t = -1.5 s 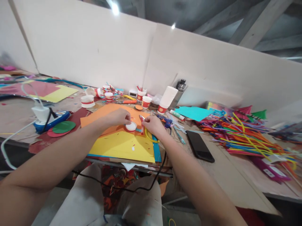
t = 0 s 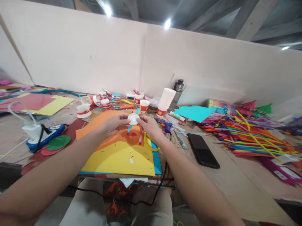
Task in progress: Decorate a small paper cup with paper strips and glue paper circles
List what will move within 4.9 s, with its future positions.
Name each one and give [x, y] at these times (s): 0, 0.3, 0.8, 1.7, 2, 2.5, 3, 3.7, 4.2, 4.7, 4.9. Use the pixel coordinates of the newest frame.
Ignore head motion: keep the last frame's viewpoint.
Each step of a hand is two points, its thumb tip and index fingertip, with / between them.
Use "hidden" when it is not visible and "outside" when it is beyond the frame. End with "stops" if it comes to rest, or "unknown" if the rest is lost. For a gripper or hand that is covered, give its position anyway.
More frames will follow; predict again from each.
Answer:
small white paper cup base with teal strips: [134, 119] [131, 121] [131, 117] [129, 114] [128, 112] [127, 112] [127, 111] [127, 111] [127, 111] [127, 111] [124, 109]
blue hot glue gun: [167, 126] [167, 126] [166, 123] [164, 108] [158, 110] [155, 113] [153, 113] stops
left hand: [133, 120]/[133, 118] [134, 118]/[134, 119] [133, 115]/[133, 114] [128, 115]/[129, 114] [126, 113]/[127, 113] [124, 112]/[127, 112] [124, 112]/[127, 112] [124, 111]/[126, 112] [124, 111]/[126, 112] [124, 112]/[126, 113] [124, 110]/[125, 110]
right hand: [137, 118]/[135, 122] [135, 119]/[134, 122] [163, 122]/[169, 122] [161, 116]/[162, 114] [153, 120]/[155, 115] [152, 121]/[152, 115] [151, 122]/[151, 116] [152, 122]/[151, 118] [152, 123]/[151, 120] [152, 123]/[151, 118] [153, 123]/[152, 116]

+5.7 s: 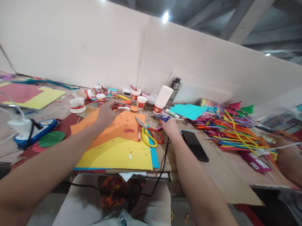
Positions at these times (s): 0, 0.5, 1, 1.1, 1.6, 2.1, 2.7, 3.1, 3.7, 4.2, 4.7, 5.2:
small white paper cup base with teal strips: [123, 108] [122, 108] [124, 109] [125, 110] [129, 115] [131, 117] [131, 117] [131, 118] [133, 121] stops
small red paper strip: [129, 131] [129, 131] [129, 130] [130, 130] [141, 112] [136, 115] [135, 116] [139, 112] [141, 114] stops
left hand: [127, 109]/[122, 106] [127, 108]/[121, 106] [127, 110]/[121, 107] [128, 111]/[122, 108] [128, 115]/[129, 114] [129, 117]/[131, 117] [129, 117]/[130, 116] [134, 120]/[132, 116] [135, 122]/[133, 118] [135, 122]/[134, 117] [135, 121]/[133, 118] [135, 118]/[135, 117]
right hand: [161, 122]/[162, 120] [130, 132]/[130, 130] [132, 129]/[131, 133] [133, 127]/[131, 130] [143, 114]/[143, 114] [140, 117]/[137, 117] [138, 118]/[135, 119] [138, 117]/[140, 109] [140, 115]/[138, 119] [139, 115]/[139, 121] [139, 115]/[139, 120] [140, 114]/[139, 117]

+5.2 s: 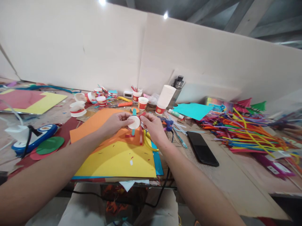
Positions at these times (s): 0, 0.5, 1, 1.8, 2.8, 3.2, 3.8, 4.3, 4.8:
small white paper cup base with teal strips: [134, 122] [134, 123] [133, 123] [133, 123] [133, 123] [128, 117] [127, 113] [128, 114] [125, 111]
blue hot glue gun: [168, 124] [168, 124] [168, 124] [168, 124] [168, 124] [168, 124] [165, 121] [170, 109] [165, 109]
small red paper strip: [142, 116] [143, 116] [142, 116] [141, 117] [141, 118] [136, 112] hidden hidden hidden
left hand: [135, 120]/[135, 119] [135, 118]/[135, 120] [135, 118]/[135, 120] [135, 120]/[133, 120] [136, 121]/[134, 121] [129, 114]/[129, 114] [127, 113]/[125, 110] [123, 114]/[127, 113] [121, 113]/[126, 113]
right hand: [140, 116]/[140, 119] [140, 116]/[141, 120] [140, 117]/[141, 120] [140, 117]/[140, 121] [139, 118]/[139, 122] [143, 117]/[141, 118] [164, 123]/[169, 122] [166, 116]/[169, 115] unknown

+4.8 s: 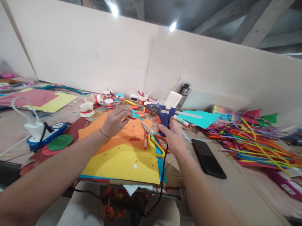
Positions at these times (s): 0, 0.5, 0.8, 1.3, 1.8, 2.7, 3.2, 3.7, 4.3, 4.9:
small white paper cup base with teal strips: [133, 115] [135, 119] [134, 119] [136, 120] [143, 128] [144, 129] [133, 116] [132, 113] stops
blue hot glue gun: [171, 115] [165, 115] [165, 115] [166, 120] [162, 121] [161, 121] [160, 120] [158, 119] [154, 120] [153, 121]
left hand: [128, 117]/[133, 117] [129, 121]/[134, 120] [130, 122]/[135, 118] [139, 120]/[133, 115] [147, 127]/[140, 123] [146, 128]/[141, 123] [129, 118]/[132, 114] [125, 114]/[131, 113] stops

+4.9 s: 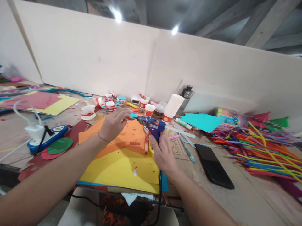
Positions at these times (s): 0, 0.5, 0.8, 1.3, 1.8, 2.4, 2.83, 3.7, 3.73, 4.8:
small white paper cup base with teal strips: [132, 116] [132, 117] [132, 117] [132, 118] [125, 111] [128, 116] [129, 117] [130, 119] [130, 119] [140, 127]
blue hot glue gun: [154, 125] [153, 125] [153, 125] [153, 126] [169, 122] [170, 135] stops
small red paper strip: [135, 143] [135, 143] [135, 143] [135, 143] [135, 143] [135, 143] [135, 143] [134, 141] [134, 141] [147, 124]
left hand: [126, 117]/[131, 118] [126, 118]/[131, 118] [126, 117]/[131, 118] [126, 119]/[131, 121] [122, 114]/[121, 108] [129, 117]/[125, 113] [129, 118]/[127, 114] [130, 119]/[127, 115] [130, 119]/[127, 115] [135, 128]/[139, 128]
right hand: [151, 141]/[152, 127] [151, 141]/[152, 126] [151, 142]/[151, 127] [151, 134]/[150, 123] [166, 125]/[163, 126] [148, 134]/[147, 133] [134, 143]/[132, 144] [134, 139]/[137, 141] [135, 138]/[137, 141] [150, 126]/[149, 128]

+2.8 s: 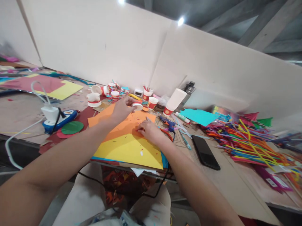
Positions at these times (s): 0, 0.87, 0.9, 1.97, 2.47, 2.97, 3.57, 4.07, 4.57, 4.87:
small white paper cup base with teal strips: [137, 107] [137, 108] [138, 109] [147, 115] [148, 116] [147, 115] [147, 114] [145, 113] [149, 115] [148, 117]
small red paper strip: [138, 130] [139, 129] [139, 129] [155, 113] [152, 115] [152, 115] [151, 115] [155, 113] [158, 115] [157, 116]
left hand: [137, 107]/[135, 103] [138, 109]/[135, 105] [138, 109]/[135, 105] [143, 116]/[147, 117] [142, 116]/[147, 117] [142, 115]/[148, 116] [142, 115]/[147, 115] [147, 113]/[145, 109] [151, 112]/[148, 113] [148, 107]/[147, 115]
right hand: [139, 130]/[138, 132] [140, 127]/[142, 129] [140, 126]/[142, 129] [158, 115]/[156, 117] [154, 118]/[151, 117] [152, 118]/[150, 117] [151, 118]/[149, 116] [155, 115]/[168, 103] [152, 115]/[151, 119] [151, 117]/[152, 121]

